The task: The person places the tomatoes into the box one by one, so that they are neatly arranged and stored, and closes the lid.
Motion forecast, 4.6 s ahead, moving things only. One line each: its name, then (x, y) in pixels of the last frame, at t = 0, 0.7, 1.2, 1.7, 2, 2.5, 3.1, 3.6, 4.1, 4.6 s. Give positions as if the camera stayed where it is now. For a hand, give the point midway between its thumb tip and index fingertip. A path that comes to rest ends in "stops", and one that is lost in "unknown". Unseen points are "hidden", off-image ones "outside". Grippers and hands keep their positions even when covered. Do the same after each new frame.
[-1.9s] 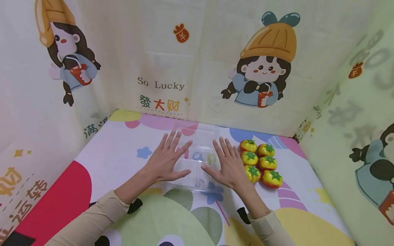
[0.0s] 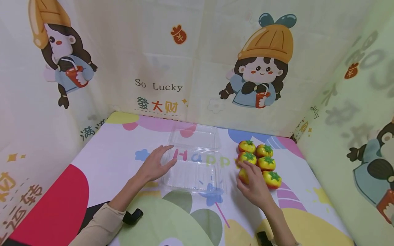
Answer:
red and yellow tomato: (247, 175) (247, 175) (247, 174) (245, 173) (244, 171) (241, 166) (233, 161) (225, 158) (217, 157) (209, 156)
right hand: (239, 174) (243, 178) (244, 177) (243, 176) (242, 175) (239, 169) (231, 163) (222, 160) (214, 158) (206, 157)

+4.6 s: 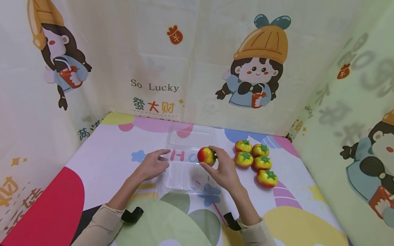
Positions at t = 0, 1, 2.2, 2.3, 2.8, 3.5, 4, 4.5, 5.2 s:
red and yellow tomato: (207, 156) (192, 158) (179, 160) stops
right hand: (204, 158) (190, 158) (177, 161) (176, 161) (176, 161) (184, 161) (191, 163) (201, 165) (213, 164)

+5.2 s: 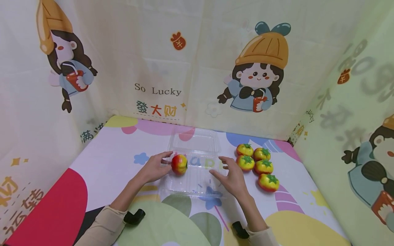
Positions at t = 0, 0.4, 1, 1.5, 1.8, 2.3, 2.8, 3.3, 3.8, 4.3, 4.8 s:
right hand: (215, 166) (221, 165) (229, 163) (235, 161) (237, 160) (240, 159) (241, 161) (242, 163) (242, 163) (240, 161) (237, 161)

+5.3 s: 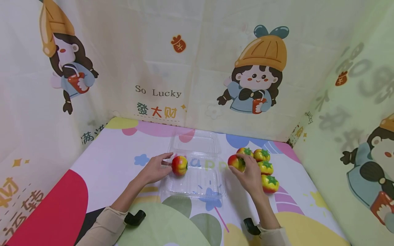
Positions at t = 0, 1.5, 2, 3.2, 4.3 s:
red and yellow tomato: (236, 163) (223, 165) (217, 167) (201, 174) (186, 180)
right hand: (234, 162) (221, 164) (214, 167) (197, 174) (183, 179)

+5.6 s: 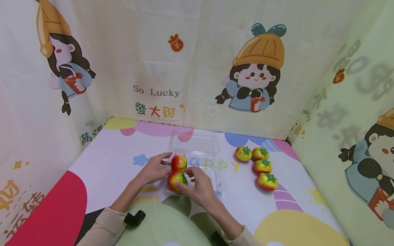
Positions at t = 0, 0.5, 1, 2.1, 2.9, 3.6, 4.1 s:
right hand: (179, 180) (187, 177) (197, 173) (220, 168) (234, 166) (243, 163) (243, 160)

